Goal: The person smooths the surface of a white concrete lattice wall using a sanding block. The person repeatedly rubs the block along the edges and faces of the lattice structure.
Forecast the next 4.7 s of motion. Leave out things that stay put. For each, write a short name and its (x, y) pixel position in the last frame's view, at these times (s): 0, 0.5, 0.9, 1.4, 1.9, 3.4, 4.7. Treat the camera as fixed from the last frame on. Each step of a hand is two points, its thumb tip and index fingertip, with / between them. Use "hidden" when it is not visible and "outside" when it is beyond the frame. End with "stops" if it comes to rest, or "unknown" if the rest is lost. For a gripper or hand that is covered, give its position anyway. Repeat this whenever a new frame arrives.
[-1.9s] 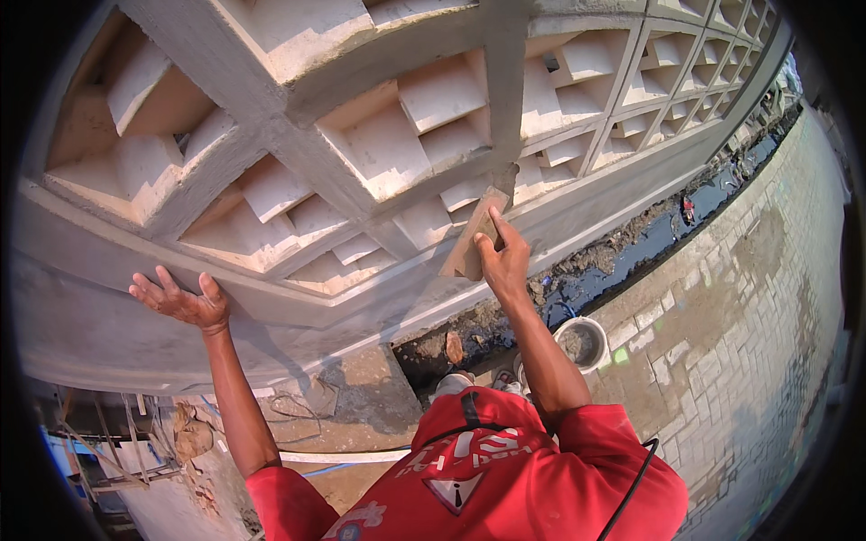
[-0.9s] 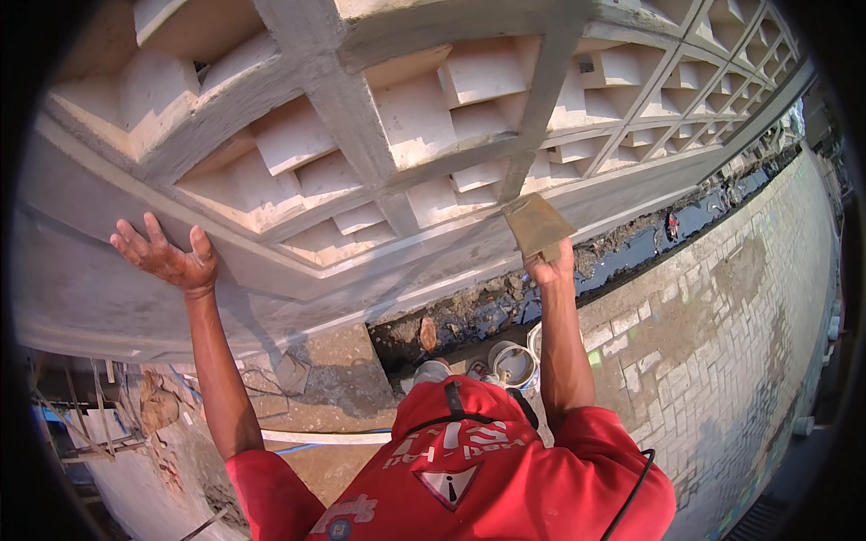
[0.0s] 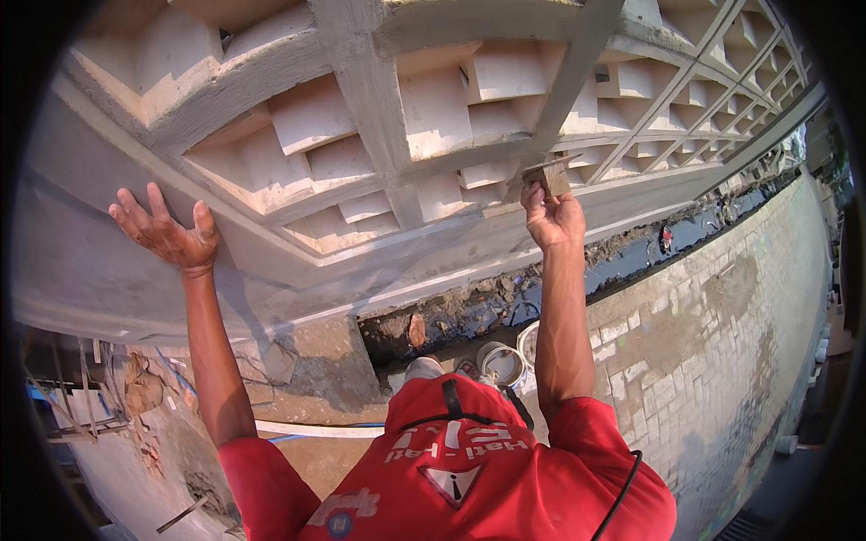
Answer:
rectangular hand float with wooden block handle: (549, 173) (577, 238) (541, 223) (540, 220) (553, 208) (531, 355) (500, 384)
right hand: (549, 182)/(539, 173) (594, 234)/(579, 215) (554, 221)/(542, 199) (554, 217)/(539, 196) (568, 205)/(552, 179) (539, 356)/(531, 351) (507, 385)/(502, 385)

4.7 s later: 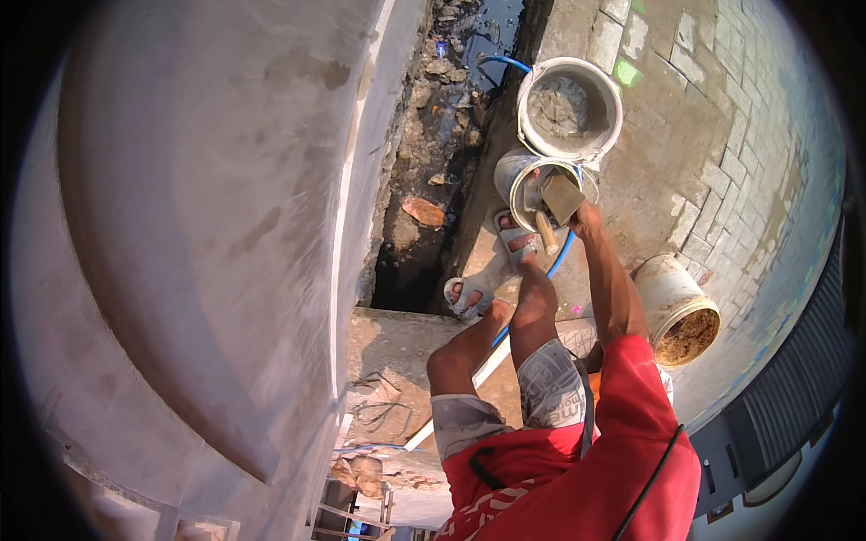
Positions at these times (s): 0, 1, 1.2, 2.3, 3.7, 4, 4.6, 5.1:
rectangular hand float with wooden block handle: (562, 197) (293, 530) hidden (121, 510) hidden hidden (125, 485) (84, 440)
right hand: (571, 191)/(565, 195) outside/(228, 461) unknown

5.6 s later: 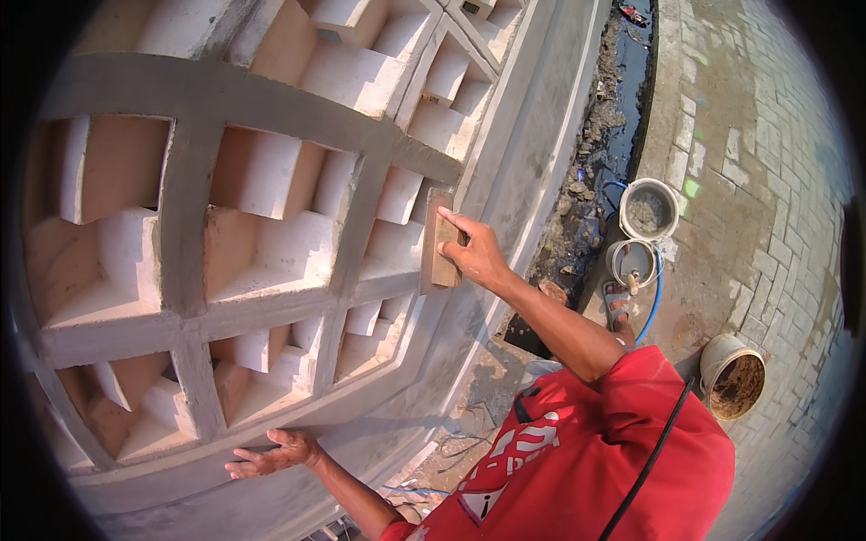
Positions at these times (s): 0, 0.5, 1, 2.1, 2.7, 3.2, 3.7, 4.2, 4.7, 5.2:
rectangular hand float with wooden block handle: (441, 239) (429, 193) (415, 218) (423, 233) (506, 171) (472, 153) (428, 102) (542, 158) (456, 217) (435, 216)
right hand: (447, 233)/(448, 196) (433, 206)/(436, 166) (425, 222)/(424, 181) (435, 232)/(426, 190) (513, 157)/(496, 161) (477, 145)/(459, 153) (449, 89)/(423, 107) (554, 140)/(526, 141) (463, 219)/(455, 175) (438, 219)/(435, 178)

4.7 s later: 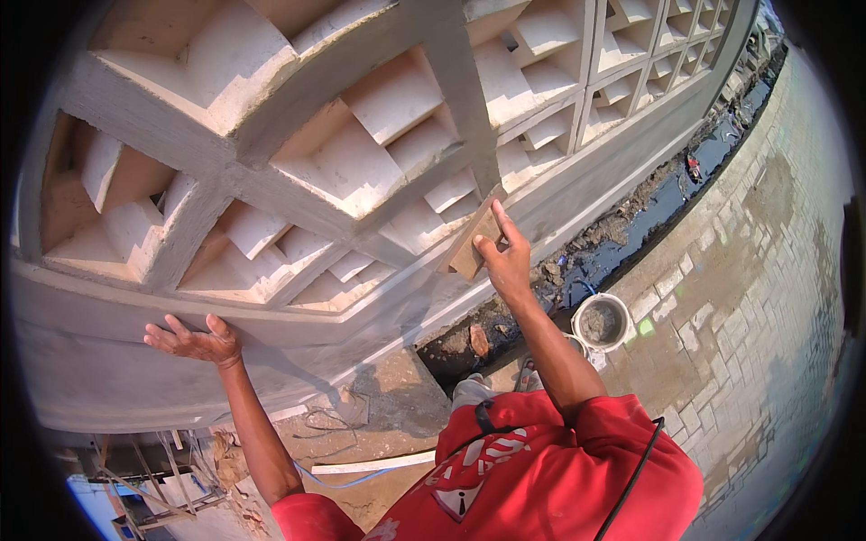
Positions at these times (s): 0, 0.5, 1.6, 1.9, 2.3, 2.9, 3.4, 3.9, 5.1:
rectangular hand float with wooden block handle: (475, 234) (462, 222) (470, 197) (465, 201) (462, 197) (443, 222) (467, 190) (429, 222) (578, 374)
left hand: (210, 313)/(167, 313) (207, 315)/(166, 315) (205, 315)/(164, 316) (206, 315)/(164, 315) (206, 313)/(164, 314) (207, 315)/(164, 315) (208, 313)/(166, 312) (208, 315)/(165, 315) (179, 318)/(143, 320)
right hand: (480, 238)/(495, 202) (464, 226)/(480, 194) (470, 206)/(489, 172) (473, 205)/(490, 173) (466, 203)/(483, 176) (461, 217)/(476, 183) (469, 201)/(483, 171) (451, 218)/(464, 184) (588, 374)/(585, 379)

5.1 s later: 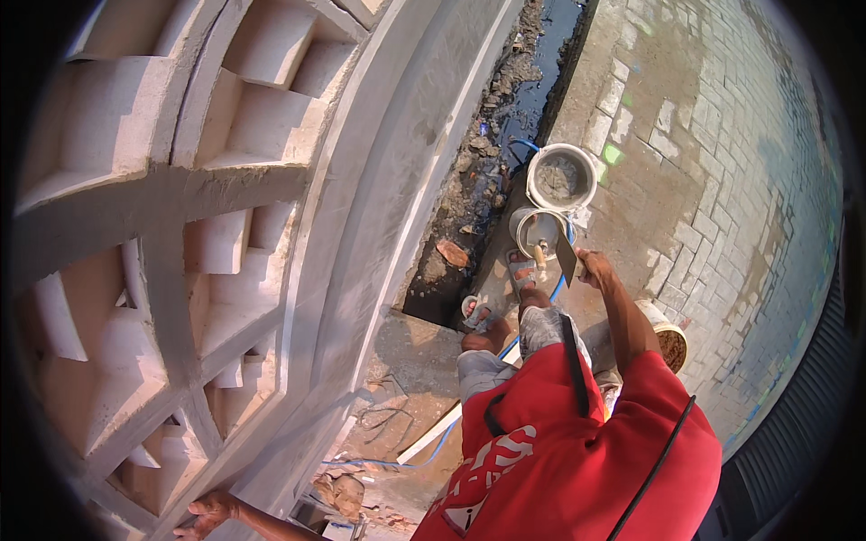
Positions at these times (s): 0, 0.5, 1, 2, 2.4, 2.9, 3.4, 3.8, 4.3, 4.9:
rectangular hand float with wooden block handle: (566, 253) (563, 229) (551, 238) (375, 165) (336, 147) (233, 98) (353, 134) (248, 125) (359, 134) (236, 136)
left hand: (183, 506)/(172, 527) (159, 465)/(143, 482) unknown
right hand: (576, 247)/(575, 255) (570, 215)/(568, 218) (558, 229)/(561, 230) (383, 147)/(360, 159) (339, 138)/(316, 149) (250, 90)/(229, 120) (356, 119)/(333, 141) (259, 123)/(241, 146) (366, 109)/(334, 134) (258, 130)/(236, 151)

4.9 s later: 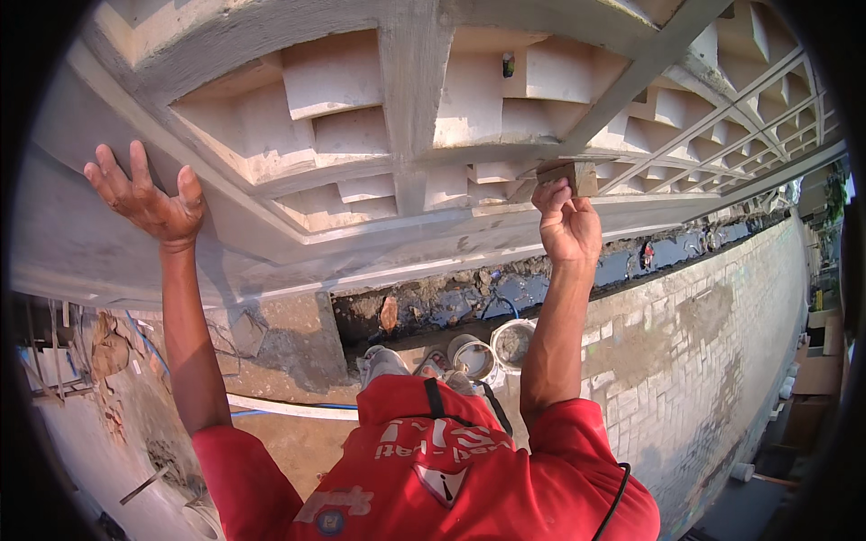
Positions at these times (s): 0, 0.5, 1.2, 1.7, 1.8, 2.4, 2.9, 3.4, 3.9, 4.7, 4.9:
rectangular hand float with wooden block handle: (568, 174) (545, 200) (533, 235) (549, 198) (565, 175) (504, 246) (468, 188) (468, 182) (490, 187) (482, 190) (497, 174)
left hand: (186, 166)/(141, 136) (183, 163)/(139, 134) (183, 162)/(132, 140) (185, 163)/(135, 139) (185, 163)/(135, 138) (174, 171)/(126, 147) unknown
right hand: (575, 187)/(559, 174) (551, 203)/(537, 195) (545, 232)/(535, 222) (553, 199)/(544, 186) (568, 187)/(557, 173) (516, 244)/(528, 222) (475, 195)/(494, 187) (482, 192)/(491, 184) (514, 195)/(506, 190) (503, 194)/(507, 181) (511, 181)/(517, 171)

